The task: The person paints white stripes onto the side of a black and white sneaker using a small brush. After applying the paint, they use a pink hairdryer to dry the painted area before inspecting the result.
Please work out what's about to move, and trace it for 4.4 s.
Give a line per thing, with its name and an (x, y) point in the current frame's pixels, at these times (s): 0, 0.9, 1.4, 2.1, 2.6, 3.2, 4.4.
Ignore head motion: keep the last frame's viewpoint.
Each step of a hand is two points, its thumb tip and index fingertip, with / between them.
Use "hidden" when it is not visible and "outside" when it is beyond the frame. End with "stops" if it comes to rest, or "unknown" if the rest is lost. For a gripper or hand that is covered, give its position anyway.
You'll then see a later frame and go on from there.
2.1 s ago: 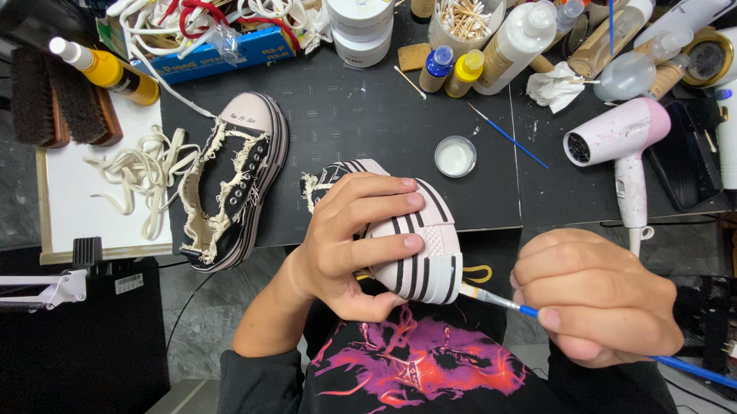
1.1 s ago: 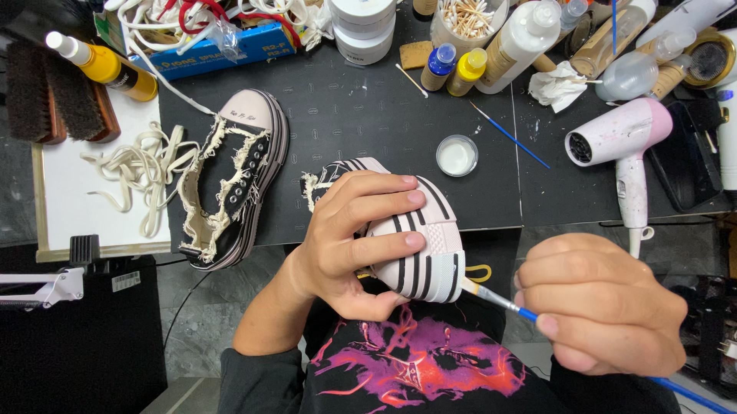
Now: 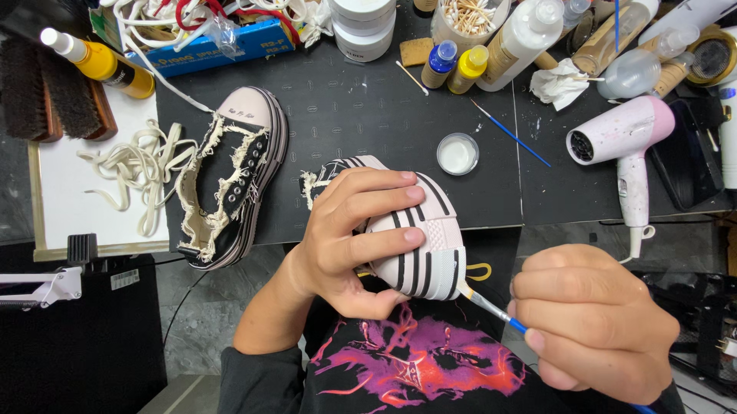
blue flat paintbrush: (564, 359) (568, 318) (564, 321) (548, 342) (551, 337) (596, 310) (592, 330)
left hand: (410, 291)/(417, 234) (408, 265)/(408, 187) (407, 268)/(406, 191) (405, 267)/(405, 191) (406, 266)/(406, 190) (410, 270)/(410, 196) (410, 274)/(415, 201)
right hand: (545, 380)/(538, 327) (539, 330)/(548, 288) (538, 336)/(542, 287) (523, 353)/(530, 306) (527, 354)/(530, 302) (542, 282)/(564, 268) (531, 318)/(534, 286)

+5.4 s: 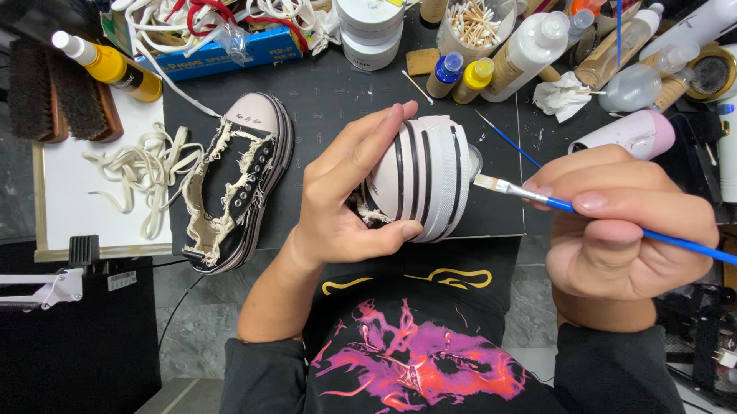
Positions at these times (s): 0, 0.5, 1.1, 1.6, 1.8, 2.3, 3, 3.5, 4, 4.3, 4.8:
black and white sneaker: (409, 178) (409, 177) (409, 176) (375, 143) (371, 144) (365, 143) (356, 158) (356, 158) (369, 161) (364, 167) (332, 181)
blue flat paintbrush: (610, 222) (578, 271) (566, 276) (613, 203) (591, 183) (534, 154) (562, 179) (528, 181) (526, 173) stops
pink and white hairdryer: (628, 136) (628, 136) (628, 136) (628, 136) (628, 136) (628, 136) (628, 136) (628, 136) (628, 136) (637, 140) (707, 122)
left hand: (418, 224)/(396, 115) (417, 224)/(394, 114) (418, 219)/(395, 109) (376, 108)/(339, 37) (370, 106)/(337, 43) (361, 104)/(327, 46) (338, 105)/(298, 46) (341, 121)/(299, 62) (355, 128)/(310, 57) (347, 122)/(302, 51) (336, 202)/(250, 108)
right hand: (615, 238)/(610, 195) (548, 249)/(567, 238) (532, 283)/(545, 250) (594, 204)/(591, 186) (573, 180)/(573, 175) (530, 160)/(523, 150) (535, 166)/(535, 157) (508, 179)/(512, 160) (582, 178)/(627, 161) (629, 187)/(658, 187) (652, 186)/(708, 180)

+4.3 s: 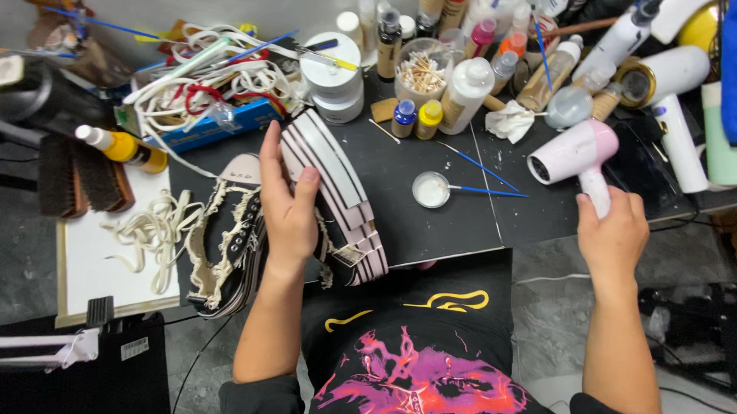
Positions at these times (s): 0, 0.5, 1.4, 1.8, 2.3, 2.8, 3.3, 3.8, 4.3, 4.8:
black and white sneaker: (334, 201) (298, 207) (297, 211) (305, 220) (293, 207) (298, 205) (295, 206) (298, 207) (292, 208) (299, 169)
pink and white hairdryer: (576, 153) (592, 124) (411, 75) (344, 80) (380, 68) (370, 76) (353, 92) (350, 98) (361, 103) (444, 141)
left hand: (313, 167)/(275, 121) (303, 224)/(231, 162) (321, 236)/(259, 190) (328, 244)/(266, 199) (313, 233)/(252, 184) (321, 229)/(256, 179) (316, 229)/(251, 181) (321, 232)/(253, 184) (317, 234)/(244, 187) (315, 204)/(246, 159)
right hand: (582, 193)/(606, 189) (569, 182)/(606, 169) (449, 115)/(470, 66) (440, 113)/(430, 70) (436, 111)/(432, 83) (431, 113)/(445, 81) (424, 118)/(432, 80) (417, 119)/(424, 70) (423, 137)/(434, 83) (448, 146)/(493, 117)

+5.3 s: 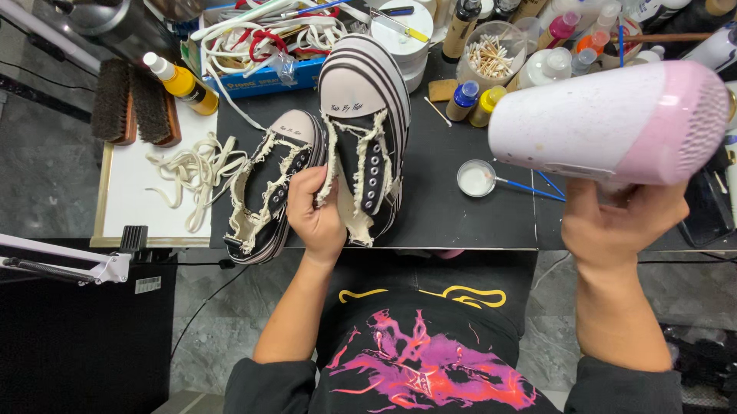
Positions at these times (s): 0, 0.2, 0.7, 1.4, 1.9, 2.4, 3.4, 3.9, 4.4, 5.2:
black and white sneaker: (364, 138) (374, 160) (353, 177) (320, 195) (345, 192) (346, 190) (380, 202) (393, 199) (397, 201) (397, 205)
pink and white hairdryer: (610, 124) (546, 135) (542, 197) (513, 217) (524, 224) (502, 237) (491, 111) (537, 77) (534, 89) (498, 90)
left hand: (333, 181)/(329, 173) (333, 196)/(326, 188) (315, 210)/(305, 180) (316, 249)/(248, 180) (371, 228)/(291, 167) (370, 225)/(290, 170) (405, 231)/(337, 190) (420, 242)/(359, 194) stops
right hand: (565, 164)/(620, 152) (532, 168)/(584, 151) (529, 204)/(554, 171) (487, 223)/(503, 197) (493, 223)/(509, 198) (475, 236)/(489, 213) (509, 165)/(541, 120) (552, 142)/(570, 103) (567, 139)/(569, 101) (533, 130)/(542, 73)

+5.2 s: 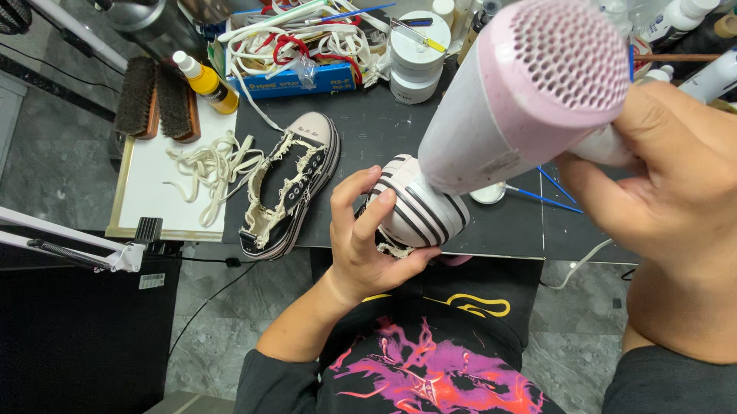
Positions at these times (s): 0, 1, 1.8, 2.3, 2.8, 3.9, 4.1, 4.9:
black and white sneaker: (417, 207) (403, 189) (392, 174) (409, 196) (370, 173) (397, 190) (399, 193) (415, 204)
pink and white hairdryer: (527, 98) (545, 103) (531, 256) (578, 236) (515, 242) (570, 137) (546, 114) (531, 112)
left hand: (436, 246)/(387, 196) (422, 231)/(365, 173) (398, 211)/(343, 152) (361, 191)/(363, 179) (327, 185)/(332, 183) (349, 202)/(353, 201) (347, 204)/(354, 202) (363, 212)/(371, 211)
right hand: (559, 138)/(575, 83) (553, 148)/(582, 113) (478, 241)/(490, 215) (537, 238)/(577, 217) (499, 246)/(514, 220) (558, 168)/(588, 141) (547, 157)/(577, 127) (547, 160)/(585, 113)

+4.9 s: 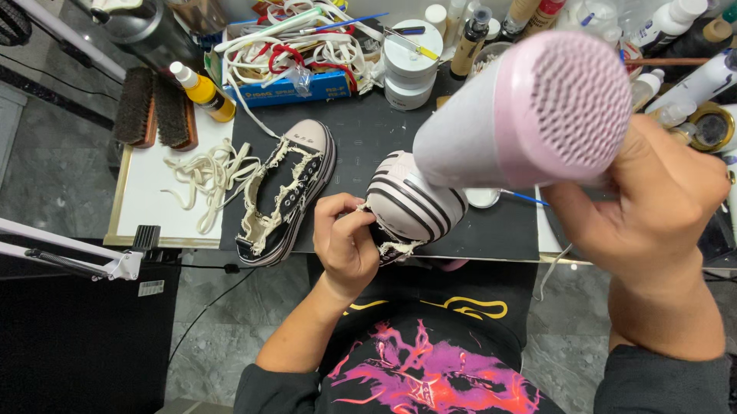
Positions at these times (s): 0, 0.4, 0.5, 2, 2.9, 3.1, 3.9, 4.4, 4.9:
black and white sneaker: (411, 205) (412, 204) (416, 201) (394, 259) (395, 275) (383, 268) (391, 270) stops
pink and white hairdryer: (524, 113) (521, 113) (526, 96) (557, 246) (509, 255) (511, 255) (486, 259) (475, 255) (455, 218)
left hand: (359, 213)/(367, 212) (358, 209)/(368, 208) (359, 209)/(368, 209) (363, 235)/(368, 227) (365, 255)/(369, 229) (358, 234)/(360, 217) (385, 241)/(370, 208) (394, 243)/(375, 206) (386, 241)/(372, 204)
right hand: (540, 160)/(578, 114) (543, 157)/(581, 108) (544, 149)/(580, 98) (525, 237)/(542, 214) (509, 250)/(518, 233) (510, 252)/(519, 241) (492, 254)/(508, 242) (488, 247)/(500, 231) (492, 220)/(488, 203)

